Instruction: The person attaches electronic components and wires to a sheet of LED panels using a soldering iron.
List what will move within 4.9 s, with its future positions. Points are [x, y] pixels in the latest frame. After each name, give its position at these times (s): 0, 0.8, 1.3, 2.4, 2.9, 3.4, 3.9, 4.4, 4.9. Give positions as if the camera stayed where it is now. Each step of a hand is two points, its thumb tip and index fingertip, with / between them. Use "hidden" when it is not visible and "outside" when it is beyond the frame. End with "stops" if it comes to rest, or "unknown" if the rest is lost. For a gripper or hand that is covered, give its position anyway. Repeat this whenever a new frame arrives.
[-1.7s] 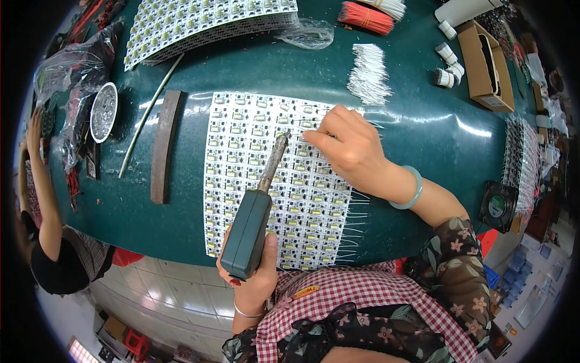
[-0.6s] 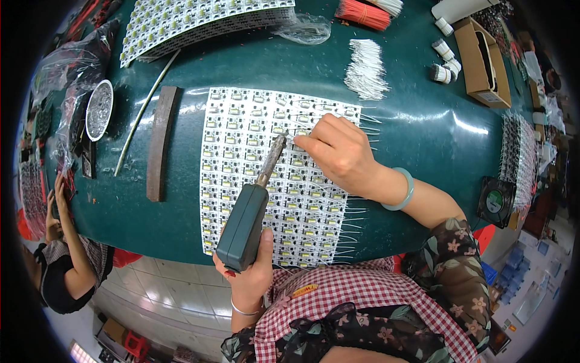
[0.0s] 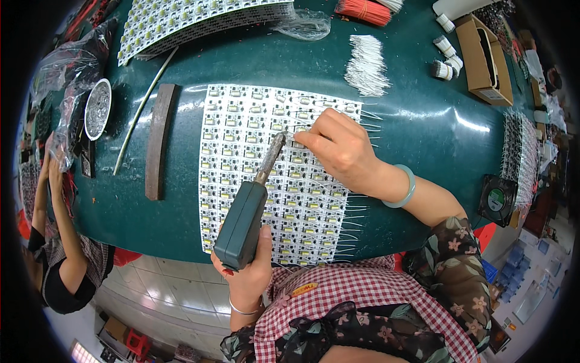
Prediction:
dark green soldering gun: [243, 219] [243, 218] [238, 223] [232, 226] [237, 223] [243, 216] [245, 214] [246, 212] [228, 220]
left hand: [264, 228]/[252, 222] [265, 227]/[253, 220] [261, 231]/[249, 223] [258, 231]/[244, 222] [261, 231]/[247, 222] [265, 224]/[253, 217] [266, 223]/[257, 217] [266, 223]/[255, 216] [252, 225]/[239, 218]

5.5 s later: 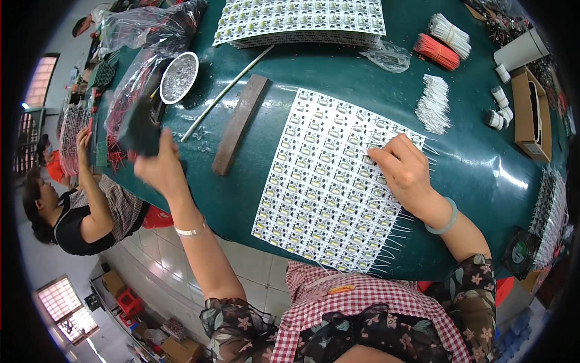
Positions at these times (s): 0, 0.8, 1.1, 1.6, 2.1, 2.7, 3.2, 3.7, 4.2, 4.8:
dark green soldering gun: [142, 123] [266, 215] [284, 222] [298, 219] [298, 223] [301, 220] [282, 225] [284, 223] [290, 224] [300, 220]
left hand: [165, 132]/[156, 129] [295, 233]/[277, 206] [305, 236]/[293, 217] [317, 233]/[307, 225] [317, 236]/[308, 228] [319, 232]/[311, 227] [306, 238]/[293, 220] [309, 238]/[291, 215] [312, 236]/[299, 225] [317, 231]/[308, 224]
right hand: [384, 161]/[376, 153] [385, 165]/[379, 157] [381, 162]/[374, 156] [381, 162]/[375, 156] [380, 163]/[376, 156] [379, 162]/[375, 156] [379, 162]/[374, 155] [386, 166]/[382, 158] [375, 174]/[371, 164] [375, 174]/[370, 164]

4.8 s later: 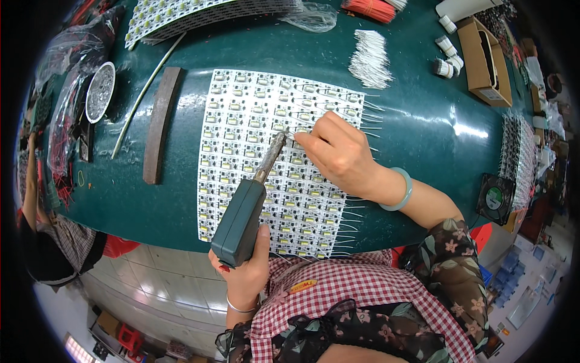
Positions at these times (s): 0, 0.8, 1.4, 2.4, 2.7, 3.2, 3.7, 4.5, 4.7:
dark green soldering gun: [241, 217] [227, 226] [231, 232] [242, 226] [232, 234] [230, 235] [232, 231] [241, 224] [242, 221]
left hand: [263, 225]/[252, 219] [255, 233]/[239, 224] [257, 239]/[242, 231] [264, 237]/[254, 232] [258, 240]/[246, 233] [256, 239]/[242, 232] [255, 238]/[243, 232] [259, 234]/[246, 227] [257, 233]/[247, 226]
right hand: [314, 148]/[305, 138] [314, 147]/[306, 137] [314, 146]/[308, 142] [314, 147]/[307, 141] [315, 146]/[308, 142] [332, 147]/[325, 142] [311, 154]/[305, 151] [311, 158]/[305, 149] [310, 160]/[304, 150]

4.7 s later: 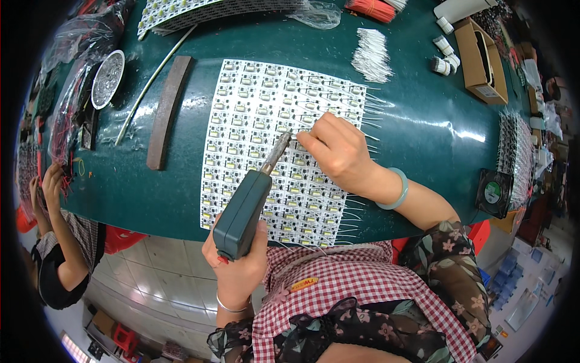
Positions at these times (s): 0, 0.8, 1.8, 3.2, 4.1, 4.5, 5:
dark green soldering gun: [245, 209] [238, 216] [245, 207] [236, 220] [246, 216] [234, 228] [232, 228]
left hand: [260, 221]/[250, 214] [259, 228]/[245, 221] [261, 221]/[253, 216] [261, 231]/[248, 223] [269, 229]/[258, 224] [260, 236]/[247, 228] [261, 236]/[246, 227]
right hand: [314, 150]/[308, 140] [312, 149]/[308, 140] [313, 149]/[309, 141] [317, 144]/[308, 140] [313, 146]/[312, 143] [311, 147]/[314, 147] [328, 151]/[322, 144]

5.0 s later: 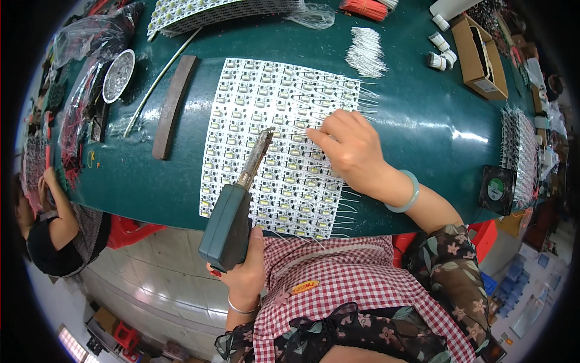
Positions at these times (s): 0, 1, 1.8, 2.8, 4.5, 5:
dark green soldering gun: [228, 221] [240, 213] [233, 222] [239, 226] [248, 223] [231, 230]
left hand: [256, 229]/[242, 220] [261, 223]/[250, 218] [255, 229]/[242, 222] [259, 233]/[247, 227] [264, 229]/[255, 224] [257, 237]/[243, 228]
right hand: [325, 145]/[318, 138] [310, 155]/[303, 146] [308, 154]/[303, 146] stops

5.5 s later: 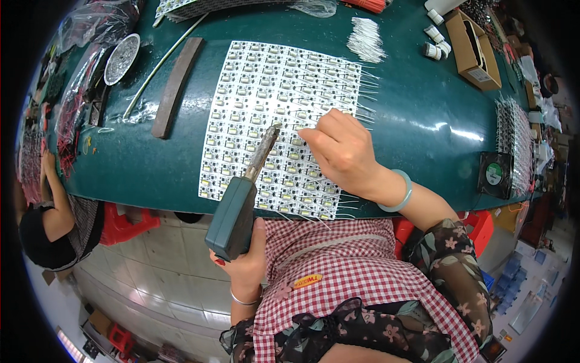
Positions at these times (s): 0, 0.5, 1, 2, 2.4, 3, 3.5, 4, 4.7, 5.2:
dark green soldering gun: [234, 212] [238, 208] [240, 209] [233, 213] [197, 203] [88, 133] [186, 209] [219, 224] [237, 221] [249, 219]
left hand: [258, 221]/[244, 213] [260, 218]/[246, 211] [262, 218]/[251, 212] [257, 219]/[246, 213] [222, 209]/[203, 196] [111, 125]/[109, 126] [218, 219]/[192, 196] [251, 235]/[229, 214] [258, 229]/[245, 218] [272, 227]/[261, 219]
right hand: [317, 143]/[310, 138] [308, 141]/[305, 139] [308, 144]/[304, 138] [307, 143]/[305, 138] [306, 143]/[302, 140] [332, 148]/[323, 141] [299, 143]/[294, 137] [299, 139]/[297, 135] [295, 137]/[296, 133] [295, 135]/[297, 135]

